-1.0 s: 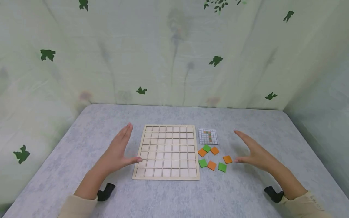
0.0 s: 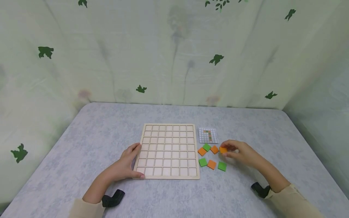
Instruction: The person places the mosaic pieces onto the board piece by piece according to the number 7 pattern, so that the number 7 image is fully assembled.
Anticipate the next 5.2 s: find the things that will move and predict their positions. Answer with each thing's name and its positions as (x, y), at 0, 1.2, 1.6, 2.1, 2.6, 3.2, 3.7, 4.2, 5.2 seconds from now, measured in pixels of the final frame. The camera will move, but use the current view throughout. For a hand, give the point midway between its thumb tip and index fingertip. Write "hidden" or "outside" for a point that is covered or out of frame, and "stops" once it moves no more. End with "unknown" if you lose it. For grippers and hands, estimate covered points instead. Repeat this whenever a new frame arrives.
orange square tile: (223, 150) (162, 130) (163, 133) stops
green square tile: (207, 147) (207, 147) (207, 147) (207, 147) (207, 147) (207, 147) (208, 145) (190, 125) (169, 133)
right hand: (216, 151) (159, 129) (158, 133) (159, 129) (184, 126) (200, 146) (201, 146) (183, 127) (163, 133)

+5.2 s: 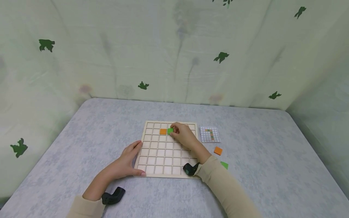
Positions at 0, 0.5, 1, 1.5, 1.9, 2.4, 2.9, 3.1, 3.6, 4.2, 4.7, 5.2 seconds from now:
orange square tile: (218, 151) (218, 151) (218, 151) (218, 151) (218, 151) (213, 145) (189, 127) (182, 124) (178, 132) stops
right hand: (164, 131) (166, 129) (187, 125) (207, 142) (211, 150) (206, 146) (183, 127) (176, 124) (172, 131) (175, 127) (193, 142) (199, 163)

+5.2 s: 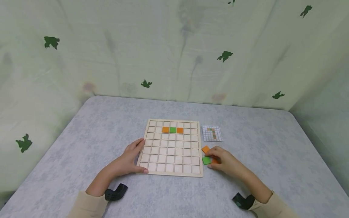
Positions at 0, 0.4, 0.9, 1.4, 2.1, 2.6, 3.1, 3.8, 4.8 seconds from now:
green square tile: (207, 160) (204, 151) (182, 129) (179, 135) stops
orange square tile: (206, 149) (206, 149) (206, 149) (206, 149) (206, 149) (206, 149) (207, 151) (186, 138) (179, 144)
right hand: (201, 161) (198, 152) (178, 129) (174, 134) (180, 130) (197, 143) (201, 151) (182, 138) (175, 143)

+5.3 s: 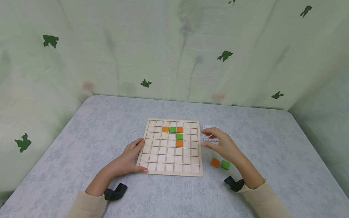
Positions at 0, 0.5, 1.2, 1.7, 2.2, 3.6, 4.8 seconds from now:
green square tile: (225, 165) (225, 165) (220, 155) (190, 147) (179, 150) stops
orange square tile: (215, 163) (215, 163) (215, 163) (215, 163) (215, 163) (215, 162) (180, 158)
right hand: (196, 139) (215, 160) (214, 156) (185, 147) (174, 151) (208, 163) (174, 158)

